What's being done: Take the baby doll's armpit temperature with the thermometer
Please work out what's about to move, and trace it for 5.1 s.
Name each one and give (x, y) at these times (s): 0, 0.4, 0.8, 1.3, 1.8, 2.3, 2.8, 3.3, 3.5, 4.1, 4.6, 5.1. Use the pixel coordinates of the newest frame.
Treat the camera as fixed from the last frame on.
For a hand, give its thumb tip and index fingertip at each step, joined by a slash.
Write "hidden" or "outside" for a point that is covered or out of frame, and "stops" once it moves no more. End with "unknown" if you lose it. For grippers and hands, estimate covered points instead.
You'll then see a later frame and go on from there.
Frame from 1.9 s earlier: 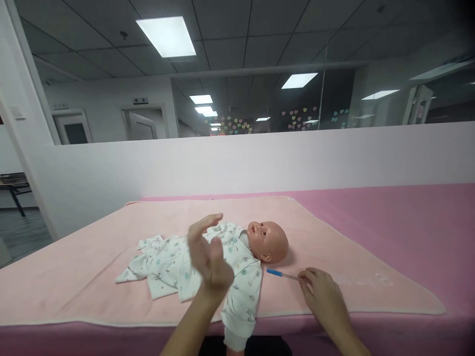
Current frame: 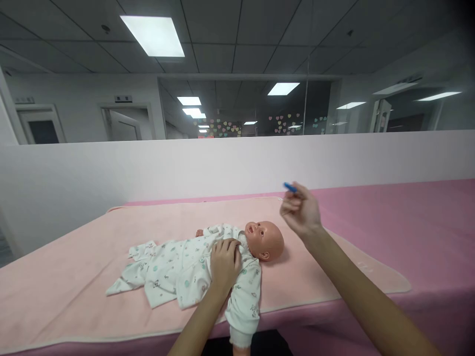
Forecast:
glass thermometer with blue tip: (294, 191) (245, 251) (266, 206) (256, 213) (256, 235) (269, 254) (279, 267) (286, 278) stops
left hand: (237, 248)/(242, 245) (237, 249)/(241, 245) (238, 249)/(242, 245) (238, 248)/(242, 245) (238, 249)/(243, 245) (233, 244)/(234, 238) (232, 244)/(236, 242) (231, 244)/(236, 242) (230, 244)/(234, 241) (215, 247)/(220, 243) (217, 254)/(221, 251) (215, 249)/(219, 250)
right hand: (269, 196)/(272, 205) (256, 213)/(263, 231) (257, 204)/(255, 213) (249, 204)/(246, 213) (260, 213)/(261, 226) (278, 263)/(282, 273) (285, 269)/(273, 266) (237, 245)/(231, 234) (236, 244)/(232, 235) (241, 245)/(234, 240) (240, 251)/(230, 246) (221, 252)/(218, 251)

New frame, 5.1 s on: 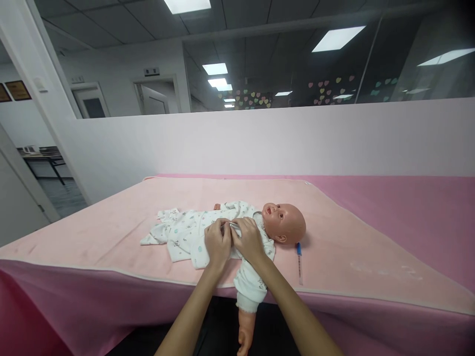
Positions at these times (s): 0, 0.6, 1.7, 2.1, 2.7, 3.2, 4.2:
left hand: (227, 223)/(232, 225) (213, 233)/(217, 229) (212, 232)/(215, 234) (213, 233)/(216, 231) (215, 233)/(218, 230) (213, 235)/(217, 230) (211, 234)/(215, 235)
right hand: (234, 226)/(230, 225) (236, 227)/(233, 230) (220, 234)/(216, 235) stops

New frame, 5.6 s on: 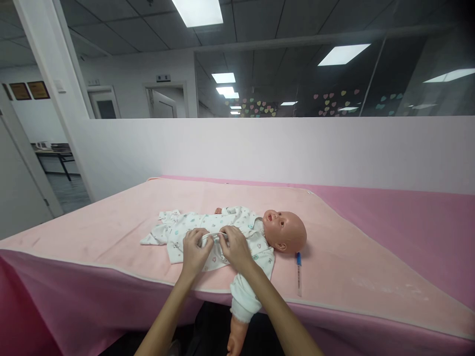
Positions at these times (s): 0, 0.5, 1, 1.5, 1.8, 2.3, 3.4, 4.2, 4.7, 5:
glass thermometer with blue tip: (299, 274) (301, 274) (303, 274) (267, 219) hidden hidden hidden hidden hidden hidden
white patterned baby onesie: (213, 244) (212, 244) (222, 245) (222, 239) stops
left hand: (210, 237)/(211, 239) (199, 236)/(203, 233) (247, 230)/(245, 229) (228, 199)/(231, 200) (232, 199)/(239, 200) (201, 218)/(203, 215) (238, 205)/(232, 216) (240, 210)/(232, 217) stops
right hand: (221, 234)/(219, 238) (258, 241)/(252, 237) (307, 286)/(308, 288) (280, 223)/(273, 227) (250, 207)/(248, 205) (256, 213)/(258, 218) (282, 206)/(275, 211) (287, 204)/(280, 208) (288, 201)/(282, 206) (287, 203)/(279, 209)

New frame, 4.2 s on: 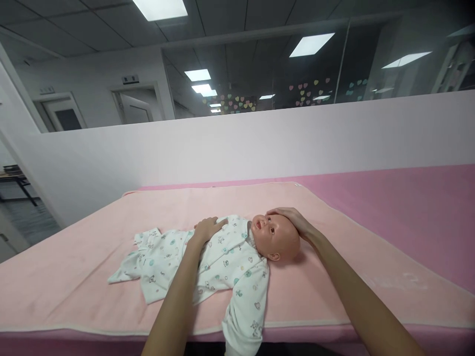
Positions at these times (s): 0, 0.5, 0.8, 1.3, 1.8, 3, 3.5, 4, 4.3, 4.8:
glass thermometer with blue tip: hidden hidden hidden hidden hidden hidden hidden (256, 195) (254, 197) (306, 284)
left hand: (227, 220)/(220, 229) (227, 220)/(219, 229) (227, 221)/(219, 229) (227, 220)/(219, 228) (227, 220)/(219, 227) (251, 242)/(245, 235) (225, 211)/(232, 224) (222, 209)/(229, 220) (243, 230)/(244, 234) (246, 237)/(247, 239)
right hand: (277, 208)/(270, 213) (277, 206)/(271, 211) (276, 208)/(269, 215) (277, 206)/(269, 213) (276, 208)/(267, 214) (273, 211)/(264, 218) (246, 222)/(244, 224) (272, 198)/(269, 204) (287, 197)/(278, 201) (335, 290)/(326, 284)

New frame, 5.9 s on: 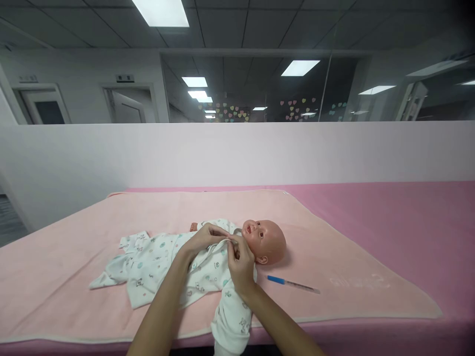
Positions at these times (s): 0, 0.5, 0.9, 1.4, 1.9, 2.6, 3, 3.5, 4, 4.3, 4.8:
left hand: (229, 240)/(233, 239) (228, 239)/(232, 236) (228, 244)/(233, 238) (227, 243)/(232, 239) (226, 243)/(228, 241) (227, 242)/(227, 236) (225, 250)/(230, 236) (193, 253)/(202, 246) (200, 248)/(206, 246) (200, 252)/(209, 247) (206, 255)/(210, 253)
right hand: (232, 243)/(227, 239) (231, 242)/(228, 238) (232, 241)/(228, 239) (233, 242)/(229, 238) (234, 242)/(227, 241) (231, 243)/(224, 238) (232, 240)/(228, 236) (220, 250)/(213, 251) (213, 254)/(207, 251) (213, 253)/(209, 255) (215, 250)/(208, 253)

